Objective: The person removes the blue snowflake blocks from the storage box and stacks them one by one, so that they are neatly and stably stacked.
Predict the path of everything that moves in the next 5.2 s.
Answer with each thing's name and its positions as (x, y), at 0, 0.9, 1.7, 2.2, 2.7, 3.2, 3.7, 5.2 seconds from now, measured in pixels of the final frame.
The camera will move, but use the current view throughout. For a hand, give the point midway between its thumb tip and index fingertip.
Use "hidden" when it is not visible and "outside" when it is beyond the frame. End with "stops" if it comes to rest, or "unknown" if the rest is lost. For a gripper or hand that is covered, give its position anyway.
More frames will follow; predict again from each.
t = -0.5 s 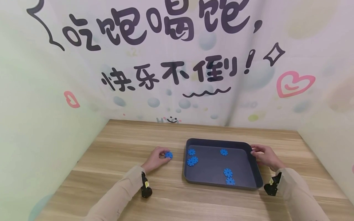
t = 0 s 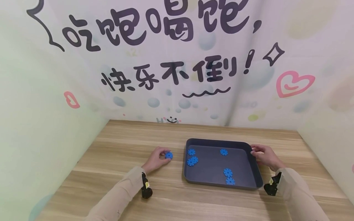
blue snowflake block: (228, 173) (228, 173) (228, 173) (228, 173) (229, 173) (228, 174) (225, 173) (214, 168)
left hand: (170, 155) (182, 150) (217, 158) (230, 167) (231, 172) (231, 175) (227, 175) (216, 169)

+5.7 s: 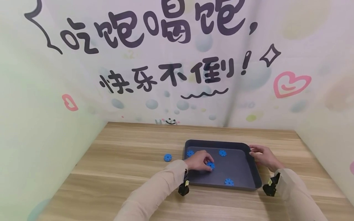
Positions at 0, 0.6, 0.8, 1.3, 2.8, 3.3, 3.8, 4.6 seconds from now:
blue snowflake block: (210, 166) (198, 161) (192, 156) (172, 154) (167, 157) stops
left hand: (212, 166) (200, 161) (194, 157) (175, 154) (169, 156) (169, 156) (172, 152) (203, 147)

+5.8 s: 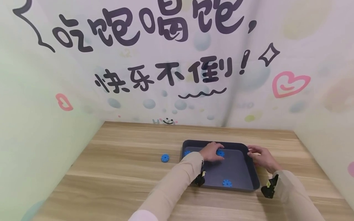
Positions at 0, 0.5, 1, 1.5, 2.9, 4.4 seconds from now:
blue snowflake block: (221, 153) (221, 153) (223, 156) (220, 161) (211, 162) (186, 152)
left hand: (223, 152) (221, 154) (223, 156) (220, 162) (211, 162) (186, 152)

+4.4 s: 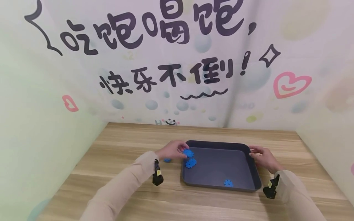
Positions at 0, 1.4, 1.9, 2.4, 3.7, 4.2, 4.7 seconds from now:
blue snowflake block: (188, 152) (167, 155) stops
left hand: (187, 152) (168, 155) (168, 157) (168, 157) (197, 157) (219, 169) (226, 176)

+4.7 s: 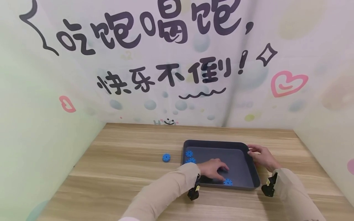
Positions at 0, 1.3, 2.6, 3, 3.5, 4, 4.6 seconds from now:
blue snowflake block: (228, 182) (222, 176) (212, 162) stops
left hand: (225, 175) (225, 178) (213, 163) stops

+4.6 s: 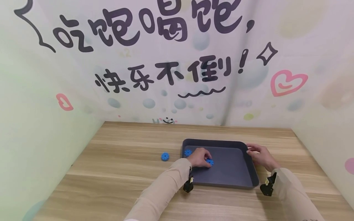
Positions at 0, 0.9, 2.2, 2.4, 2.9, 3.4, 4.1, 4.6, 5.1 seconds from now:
blue snowflake block: (210, 162) (211, 161) (188, 154) (183, 153) (170, 152) (165, 153) stops
left hand: (210, 163) (211, 162) (189, 155) (183, 154) (171, 152) (167, 154) (166, 156) (167, 153) (181, 149)

